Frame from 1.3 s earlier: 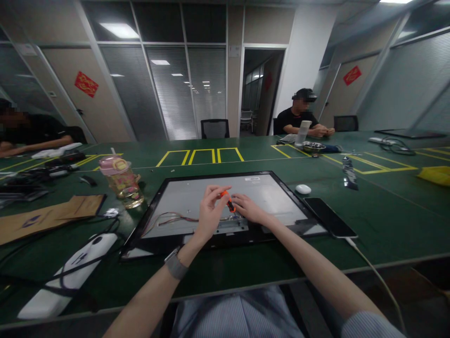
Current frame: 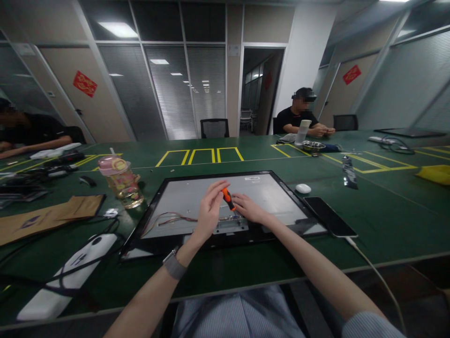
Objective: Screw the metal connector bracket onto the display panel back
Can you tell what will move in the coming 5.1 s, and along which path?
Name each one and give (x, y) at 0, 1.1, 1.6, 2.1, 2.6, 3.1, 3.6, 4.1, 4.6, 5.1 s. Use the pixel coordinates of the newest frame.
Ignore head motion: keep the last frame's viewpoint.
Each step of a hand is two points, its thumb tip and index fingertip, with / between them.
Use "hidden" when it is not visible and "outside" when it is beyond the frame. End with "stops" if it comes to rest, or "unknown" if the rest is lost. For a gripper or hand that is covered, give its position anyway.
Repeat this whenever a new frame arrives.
left hand: (223, 193)/(230, 186) (225, 193)/(230, 190) (225, 193)/(230, 186) (224, 194)/(232, 187) (221, 193)/(229, 187) (223, 194)/(230, 188) (222, 195)/(228, 188) (231, 208)/(238, 193) (234, 210)/(239, 198) (231, 201)/(238, 193)

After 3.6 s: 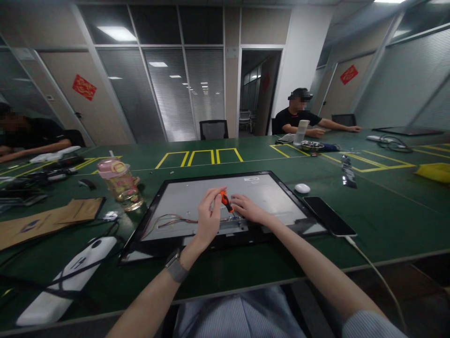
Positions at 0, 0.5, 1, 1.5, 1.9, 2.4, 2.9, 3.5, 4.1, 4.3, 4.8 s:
left hand: (221, 196)/(227, 189) (231, 209)/(237, 194) (234, 211)/(238, 199) (230, 202)/(238, 194) (227, 199)/(233, 191) (227, 202)/(234, 191) (225, 198)/(232, 190) (228, 200)/(232, 189) (231, 204)/(233, 197) stops

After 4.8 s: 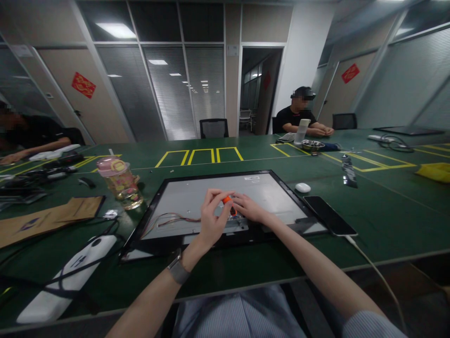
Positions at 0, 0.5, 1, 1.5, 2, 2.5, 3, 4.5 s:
left hand: (230, 202)/(233, 194) (229, 200)/(231, 194) (227, 199)/(232, 198) (229, 200)/(232, 193) (228, 199)/(231, 192) (229, 200)/(232, 195) (226, 199)/(228, 188) (219, 197)/(226, 191)

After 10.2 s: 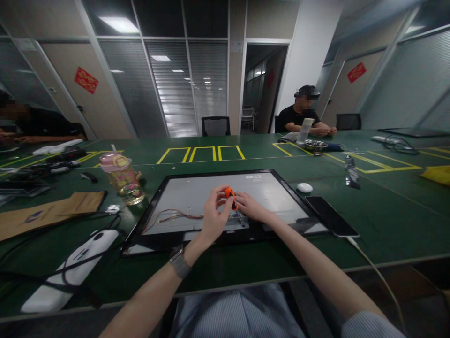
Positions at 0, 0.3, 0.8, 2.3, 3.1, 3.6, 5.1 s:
left hand: (232, 199)/(229, 188) (234, 200)/(227, 191) (229, 198)/(230, 186) (223, 194)/(230, 186) (221, 191)/(227, 183) (218, 190)/(226, 183) (224, 196)/(229, 193)

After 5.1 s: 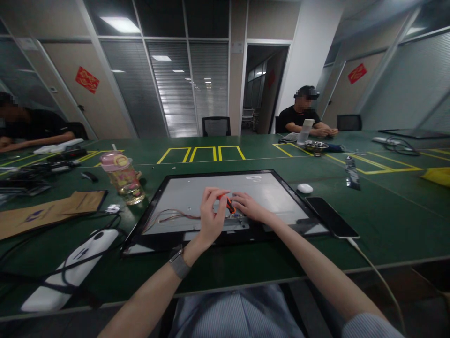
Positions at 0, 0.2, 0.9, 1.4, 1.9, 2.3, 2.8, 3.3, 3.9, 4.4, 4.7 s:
left hand: (224, 197)/(230, 193) (229, 199)/(231, 194) (228, 198)/(231, 188) (229, 198)/(229, 189) (227, 197)/(229, 190) (223, 196)/(229, 190) (224, 197)/(229, 185) (224, 196)/(229, 184) (228, 196)/(229, 188) (227, 195)/(229, 188) (223, 193)/(228, 184)

